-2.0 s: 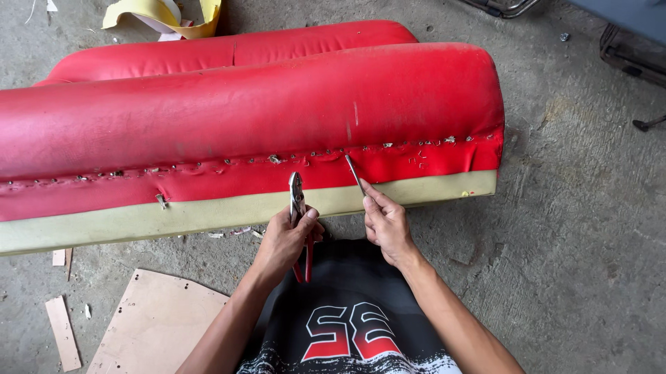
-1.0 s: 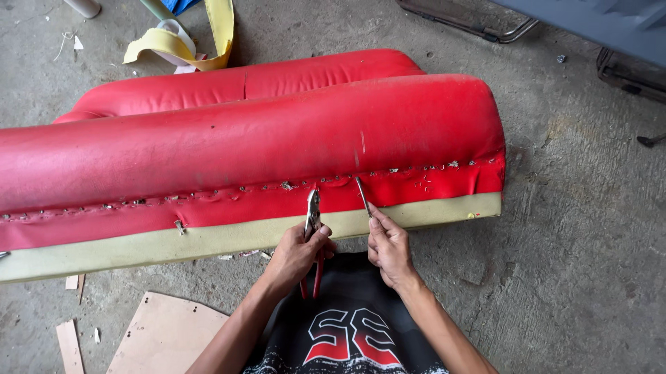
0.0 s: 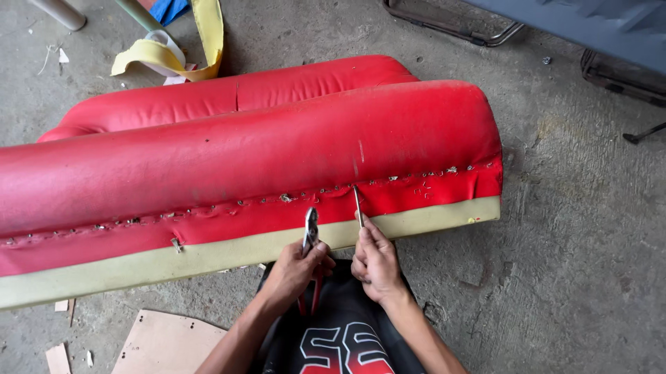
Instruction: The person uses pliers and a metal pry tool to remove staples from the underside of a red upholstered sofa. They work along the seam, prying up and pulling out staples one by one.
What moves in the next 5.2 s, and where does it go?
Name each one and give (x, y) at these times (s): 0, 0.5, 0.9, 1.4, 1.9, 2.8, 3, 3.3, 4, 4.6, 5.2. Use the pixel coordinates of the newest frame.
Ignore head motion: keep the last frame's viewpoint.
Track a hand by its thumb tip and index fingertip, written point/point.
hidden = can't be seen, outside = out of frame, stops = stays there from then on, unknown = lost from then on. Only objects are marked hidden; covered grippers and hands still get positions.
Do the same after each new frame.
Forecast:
red-handled pliers: (310, 235) (339, 221) (342, 207) (338, 205) (345, 207) (314, 220) (316, 223) (315, 229) (311, 254) (328, 213) (322, 211)
thin metal pry tool: (359, 214) (369, 221) (386, 234) (393, 238) (405, 240) (345, 214) (344, 216) (341, 218) (351, 216) (367, 225) (379, 233)
left hand: (323, 243)/(327, 254) (342, 227)/(351, 232) (347, 215)/(347, 226) (342, 200)/(337, 223) (351, 209)/(346, 229) (319, 224)/(331, 233) (319, 227)/(332, 236) (318, 233)/(332, 241) (315, 262)/(329, 268) (330, 215)/(336, 233) (328, 212)/(323, 236)
right hand: (361, 226)/(360, 212) (376, 241)/(377, 220) (391, 256)/(393, 235) (396, 261)/(399, 239) (407, 264)/(411, 242) (353, 231)/(348, 212) (353, 233)/(346, 216) (349, 234)/(338, 231) (353, 225)/(352, 222) (375, 244)/(378, 233) (385, 253)/(385, 241)

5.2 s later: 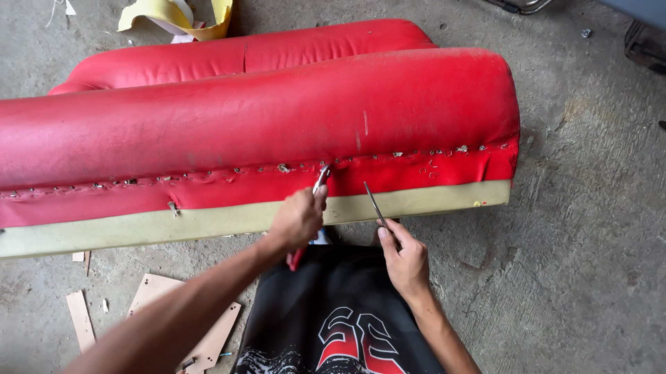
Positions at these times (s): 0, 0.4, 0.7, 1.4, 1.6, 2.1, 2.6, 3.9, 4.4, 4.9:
red-handled pliers: (319, 184) (323, 191) (319, 189) (299, 181) (310, 178) (321, 185) (288, 225) (328, 187) (321, 203) (260, 235)
thin metal pry tool: (378, 210) (381, 211) (380, 213) (385, 219) (383, 220) (379, 207) (352, 192) (355, 197) (351, 193) (346, 192)
left hand: (325, 185)/(319, 210) (327, 195)/(330, 213) (323, 190)/(324, 209) (310, 165)/(299, 190) (318, 171)/(307, 203) (323, 189)/(324, 207) (291, 231)/(309, 234) (355, 191)/(345, 200) (346, 209)/(337, 219) (284, 237)/(285, 243)
right hand: (381, 231)/(383, 219) (385, 231)/(386, 219) (385, 234)/(386, 221) (388, 241)/(389, 227) (386, 241)/(387, 228) (383, 229)/(384, 215) (361, 212)/(353, 200) (369, 215)/(359, 208) (356, 207)/(357, 191) (356, 213)/(345, 206)

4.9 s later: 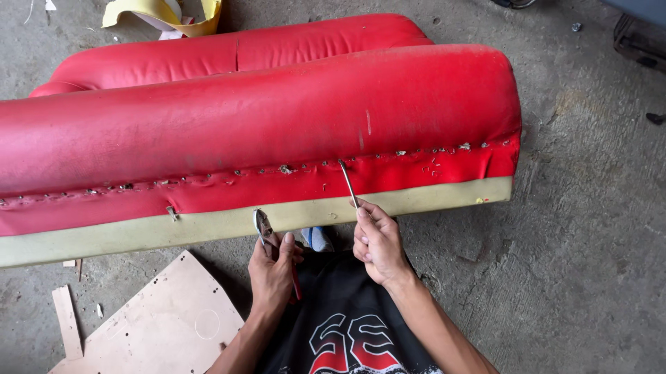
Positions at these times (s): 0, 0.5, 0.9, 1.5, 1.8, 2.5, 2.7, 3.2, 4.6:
red-handled pliers: (265, 235) (260, 227) (266, 231) (270, 237) (303, 226) (330, 184) (326, 178) (337, 182) (338, 193)
thin metal pry tool: (351, 190) (351, 196) (354, 195) (352, 197) (364, 191) (379, 215) (383, 217) (407, 222) (401, 195)
left hand: (289, 236)/(289, 242) (282, 228)/(285, 236) (285, 234)/(286, 241) (288, 239)/(293, 246) (311, 234)/(317, 233) (331, 188)/(334, 199) (331, 177)/(329, 200) (343, 187)/(341, 203) (330, 192)/(348, 211)
right hand: (361, 211)/(350, 204) (360, 216)/(347, 210) (356, 211)/(355, 204) (353, 214)/(341, 209) (368, 207)/(372, 194) (384, 235)/(387, 222) (387, 237)/(391, 223) (412, 245)/(416, 231) (406, 216)/(408, 206)

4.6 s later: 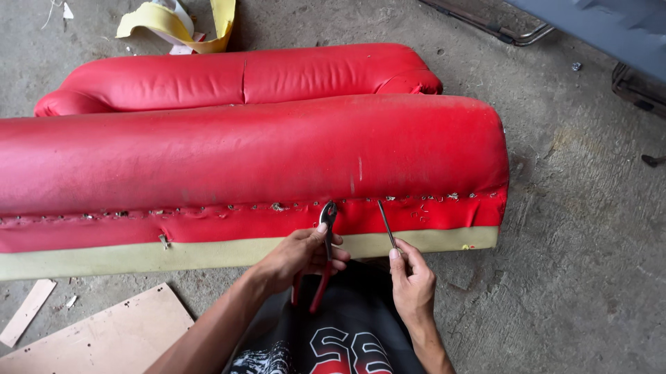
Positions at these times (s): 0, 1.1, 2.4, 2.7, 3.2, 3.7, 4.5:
red-handled pliers: (327, 225) (320, 245) (275, 257) (280, 245) (242, 250) (236, 251) (241, 258)
thin metal pry tool: (389, 231) (386, 226) (324, 223) (322, 218) (327, 226) (334, 227) (327, 223)
left hand: (319, 224)/(336, 243) (330, 248)/(340, 244) (287, 270)/(294, 255) (289, 258)/(299, 245) (248, 265)/(262, 255) (240, 266)/(256, 259) (245, 274)/(260, 266)
right hand: (392, 253)/(395, 241) (390, 250)/(385, 239) (339, 246)/(332, 228) (333, 245)/(328, 224) (329, 252)/(333, 231) (335, 249)/(338, 231) (327, 245)/(329, 226)

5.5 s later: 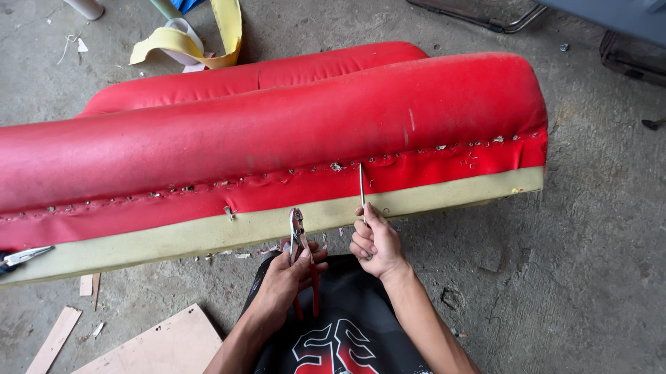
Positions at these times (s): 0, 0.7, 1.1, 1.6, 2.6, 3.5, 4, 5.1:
red-handled pliers: (298, 236) (288, 239) (326, 222) (313, 219) (340, 206) (337, 186) (345, 187) (353, 196)
thin metal pry tool: (362, 194) (376, 191) (371, 194) (365, 199) (383, 207) (406, 215) (408, 219) (425, 213)
left hand: (305, 250)/(316, 247) (295, 252)/(305, 250) (331, 237)/(341, 234) (319, 234)/(329, 231) (343, 215)/(353, 219) (344, 195)/(343, 213) (346, 183)/(348, 204) (358, 198)/(367, 216)
right hand: (369, 206)/(359, 215) (381, 206)/(383, 194) (380, 212)/(369, 212) (372, 214)/(359, 215) (389, 223)/(388, 218) (413, 231)/(409, 227) (414, 234)/(411, 230) (431, 232)/(427, 227)

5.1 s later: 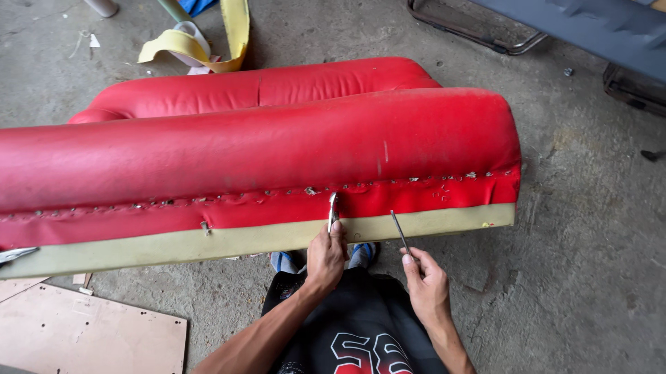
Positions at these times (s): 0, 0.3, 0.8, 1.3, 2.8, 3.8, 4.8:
red-handled pliers: (333, 216) (308, 237) (260, 234) (255, 236) (318, 213) (317, 210) (190, 277)
thin metal pry tool: (403, 238) (397, 232) (335, 218) (336, 220) (351, 236) (372, 246) (338, 214)
left hand: (336, 219)/(345, 237) (320, 246)/(325, 255) (266, 244)/(275, 237) (258, 244)/(269, 240) (313, 216)/(327, 231) (321, 215)/(320, 230) (208, 273)/(211, 273)
right hand: (406, 258)/(404, 251) (400, 252)/(398, 244) (345, 235)/(341, 218) (343, 241)/(342, 223) (361, 258)/(349, 250) (378, 267)/(369, 258) (343, 232)/(345, 213)

